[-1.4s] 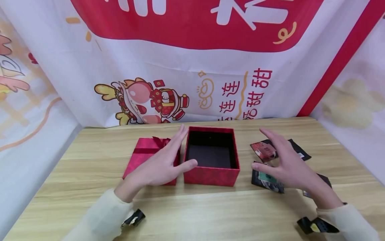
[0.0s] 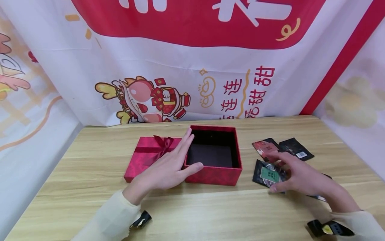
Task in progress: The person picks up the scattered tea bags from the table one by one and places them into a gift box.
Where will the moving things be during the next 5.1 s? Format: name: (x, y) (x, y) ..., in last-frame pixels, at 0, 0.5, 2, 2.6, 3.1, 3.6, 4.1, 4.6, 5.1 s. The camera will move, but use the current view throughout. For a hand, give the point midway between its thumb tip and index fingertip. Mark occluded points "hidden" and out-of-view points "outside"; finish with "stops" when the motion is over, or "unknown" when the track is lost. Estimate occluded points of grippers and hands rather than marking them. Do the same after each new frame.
tea bag with green label: (269, 175) (269, 176) (266, 146) (242, 141) (225, 142) (216, 149) (213, 153) (212, 153) (211, 159)
right hand: (262, 170) (261, 175) (258, 145) (234, 140) (218, 140) (210, 147) (207, 150) (207, 152) (226, 126)

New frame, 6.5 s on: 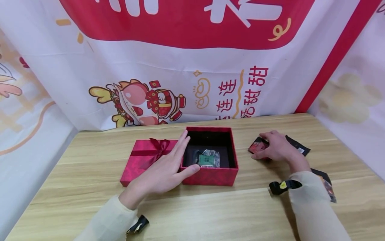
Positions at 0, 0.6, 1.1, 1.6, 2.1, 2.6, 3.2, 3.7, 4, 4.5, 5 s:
tea bag with red label: (259, 146) (254, 146) (254, 147) (253, 146) (252, 148) (251, 146) (251, 147) (252, 148) (252, 144) (249, 135) (244, 127)
right hand: (252, 144) (248, 144) (249, 146) (247, 144) (248, 147) (248, 144) (247, 145) (248, 147) (248, 144) (244, 135) (238, 128)

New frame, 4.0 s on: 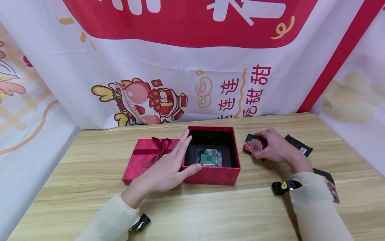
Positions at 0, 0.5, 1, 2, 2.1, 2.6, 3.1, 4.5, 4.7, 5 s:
tea bag with red label: (254, 144) (252, 135) (246, 127) (215, 142) (215, 144) (214, 149) (214, 151) (213, 159) stops
black tea bag with barcode: (300, 146) (300, 146) (300, 146) (300, 146) (300, 146) (300, 146) (300, 146) (300, 146) (300, 146) (288, 148)
right hand: (250, 143) (247, 135) (240, 127) (210, 141) (209, 143) (208, 147) (208, 148) (284, 128) (286, 133) (281, 140)

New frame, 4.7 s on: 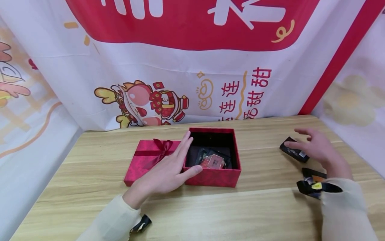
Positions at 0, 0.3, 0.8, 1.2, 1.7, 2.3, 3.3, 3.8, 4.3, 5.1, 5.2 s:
black tea bag with barcode: (295, 150) (288, 150) (286, 150) (285, 149) (282, 140) (259, 158) (259, 158) (257, 156) (258, 158) (259, 148) (258, 143)
right hand: (287, 134) (282, 142) (278, 148) (276, 148) (272, 139) (262, 134) (254, 150) (248, 156) (252, 160) (255, 150) (254, 145)

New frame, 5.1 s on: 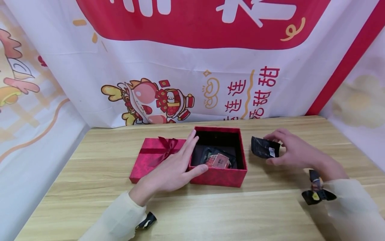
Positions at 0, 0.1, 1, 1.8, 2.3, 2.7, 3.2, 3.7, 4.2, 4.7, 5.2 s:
black tea bag with barcode: (265, 148) (265, 143) (222, 139) (215, 150) (215, 151) (218, 159) stops
tea bag with orange label: (316, 181) (316, 181) (316, 181) (316, 181) (316, 181) (316, 181) (316, 181) (316, 181) (316, 181) (329, 187) (328, 184)
right hand: (261, 150) (261, 145) (220, 139) (213, 150) (213, 151) (213, 149) (237, 138) (276, 149) (305, 164) (320, 182) (316, 180)

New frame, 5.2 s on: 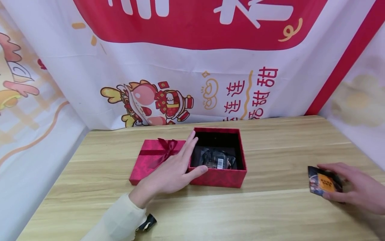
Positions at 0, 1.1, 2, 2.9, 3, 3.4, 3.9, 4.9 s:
tea bag with orange label: (325, 183) (323, 181) (317, 178) (307, 171) (306, 170) (302, 170) (298, 169) (297, 169)
right hand: (316, 180) (320, 183) (314, 179) (306, 174) (303, 172) (302, 170) (298, 169) (294, 169)

